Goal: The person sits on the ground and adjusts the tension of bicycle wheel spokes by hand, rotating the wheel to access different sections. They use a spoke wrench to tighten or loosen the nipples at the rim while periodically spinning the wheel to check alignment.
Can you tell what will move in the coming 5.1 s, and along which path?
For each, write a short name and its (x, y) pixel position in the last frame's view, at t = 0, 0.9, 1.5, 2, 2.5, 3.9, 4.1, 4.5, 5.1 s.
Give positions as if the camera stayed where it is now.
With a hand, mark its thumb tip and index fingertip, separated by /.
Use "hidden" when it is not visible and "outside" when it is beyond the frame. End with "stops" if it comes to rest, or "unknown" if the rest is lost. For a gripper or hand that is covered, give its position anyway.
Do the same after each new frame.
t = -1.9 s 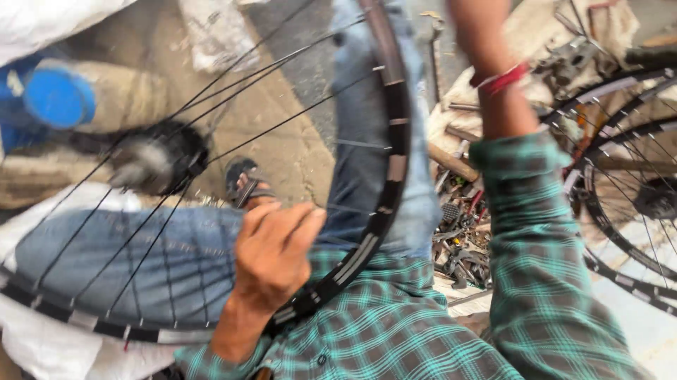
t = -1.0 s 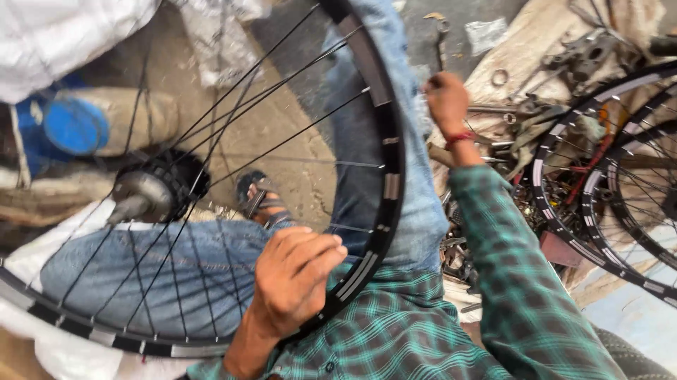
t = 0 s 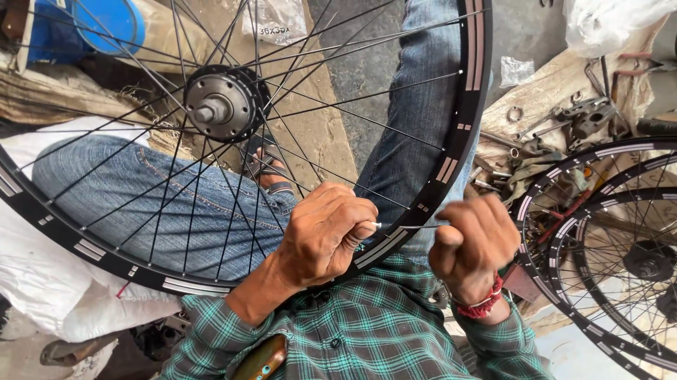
black spoked bicycle wheel with hub motor: (224, 103) (229, 103) (227, 105) (221, 98) (223, 101) (215, 104) (212, 104) (208, 105) (213, 102)
thin metal spoke tool: (450, 226) (474, 238) (448, 229) (448, 209) (450, 212) (423, 252) (418, 246) (408, 244) (405, 246)
small silver spoke nipple: (377, 225) (376, 222) (374, 217) (408, 209) (412, 217) hidden hidden hidden hidden
left hand: (380, 223)/(368, 218) (382, 224)/(371, 215) (376, 216)/(373, 211) (357, 247)/(364, 250) (337, 244)/(339, 238) (380, 220)/(354, 208) (379, 221)/(353, 207) (377, 219)/(353, 207) (383, 232)/(378, 215)
right hand: (428, 214)/(441, 208) (410, 226)/(439, 226) (409, 219)/(428, 194) (416, 175)/(462, 150) (416, 176)/(458, 152) (428, 251)/(434, 257) (417, 246)/(424, 248) (408, 244)/(418, 240) (407, 244)/(417, 241)

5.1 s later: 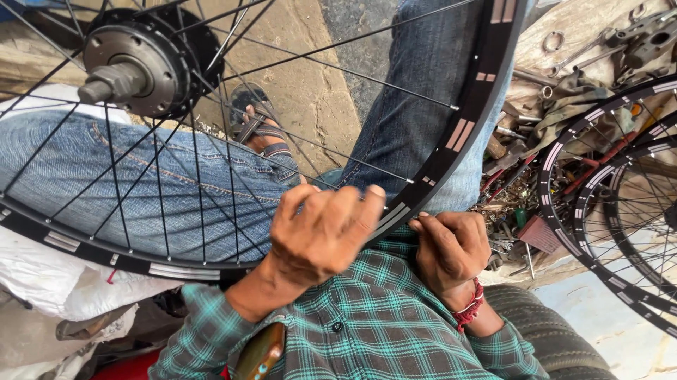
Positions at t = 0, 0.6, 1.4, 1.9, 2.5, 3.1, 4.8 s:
black spoked bicycle wheel with hub motor: (148, 65) (146, 58) (155, 57) (152, 60) (146, 62) (162, 64) (127, 57)
left hand: (380, 210)/(374, 192) (382, 215)/(405, 202) (389, 214)/(422, 187) (386, 211)/(419, 187) (374, 205)/(407, 185) (376, 208)/(407, 192) (337, 212)/(354, 192)
right hand: (413, 216)/(424, 214) (414, 223)/(425, 220) (412, 228)/(428, 217) (408, 231)/(422, 216) (443, 245)/(424, 221) (455, 248)/(426, 226) outside

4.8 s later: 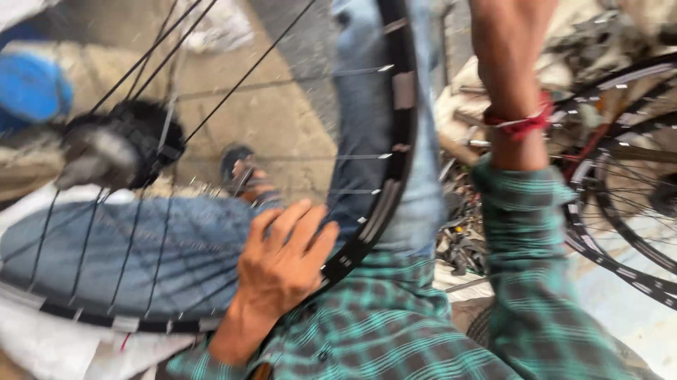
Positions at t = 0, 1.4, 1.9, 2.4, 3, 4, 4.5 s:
black spoked bicycle wheel with hub motor: (122, 146) (132, 137) (137, 135) (135, 142) (139, 145) (141, 130) (160, 142)
thin metal spoke tool: hidden hidden (369, 284) (441, 229) (445, 225) (460, 119) (449, 70)
small silver spoke nipple: hidden hidden hidden (341, 232) (344, 234) (445, 93) (425, 57)
left hand: (317, 244)/(329, 224) (337, 237)/(337, 225) (338, 239)/(345, 228) (333, 234)/(329, 234) (341, 234)/(336, 232) (330, 229)/(345, 206) (348, 231)/(345, 225)
right hand: outside/(474, 1) (458, 160)/(494, 156) (354, 233)/(373, 222) (382, 222)/(405, 222) (379, 228)/(403, 219) (393, 143)/(449, 91) (406, 93)/(442, 54)

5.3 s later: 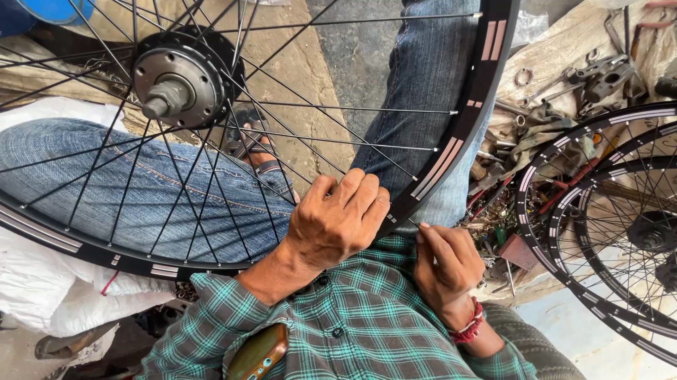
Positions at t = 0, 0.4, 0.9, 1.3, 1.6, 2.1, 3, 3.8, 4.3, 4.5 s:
left hand: (379, 193)/(372, 189) (380, 193)/(376, 186) (382, 195)/(381, 185) (382, 217)/(412, 191) (380, 215)/(415, 188) (384, 214)/(419, 187) (379, 213)/(416, 187) (401, 214)/(410, 205) (390, 206)/(417, 195) (392, 203)/(422, 193)
right hand: (423, 233)/(425, 222) (420, 228)/(422, 220) (424, 234)/(420, 220) (428, 247)/(423, 223) (428, 232)/(429, 223) (427, 242)/(428, 235) (418, 241)/(419, 231) (420, 238)/(421, 231) (418, 238)/(422, 231) (423, 235)/(425, 229)

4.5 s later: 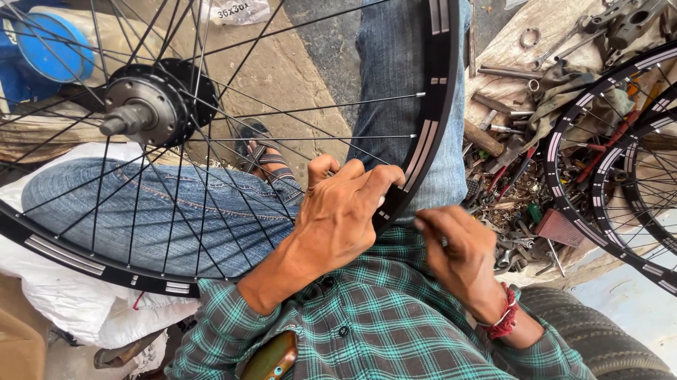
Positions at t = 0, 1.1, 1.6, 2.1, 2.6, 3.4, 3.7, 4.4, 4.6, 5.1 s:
left hand: (373, 194)/(397, 179) (369, 187)/(393, 169) (361, 204)/(390, 183) (369, 195)/(389, 174) (366, 193)/(390, 168) (362, 195)/(396, 160) (363, 196)/(397, 155) (376, 188)/(398, 157) (374, 189)/(396, 161) (369, 192)/(400, 169)
right hand: (418, 221)/(420, 214) (413, 233)/(412, 225) (421, 215)/(426, 208) (413, 227)/(415, 220) (410, 229)/(416, 212) stops

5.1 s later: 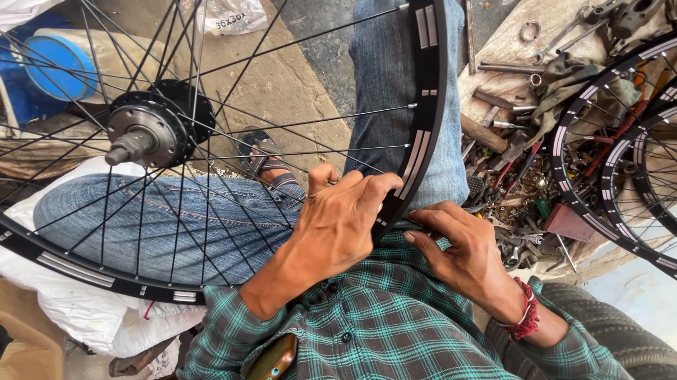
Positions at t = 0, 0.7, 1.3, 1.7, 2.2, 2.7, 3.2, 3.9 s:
thin metal spoke tool: (411, 222) (411, 221) (413, 220) (406, 221) (415, 225) (413, 225) (407, 224) (459, 197)
right hand: (409, 237)/(412, 216) (411, 234)/(413, 214) (411, 231)/(412, 213) (421, 233)/(411, 218) (414, 244)/(425, 220) (417, 240)/(432, 229) (417, 237)/(415, 228) (458, 199)/(464, 193)

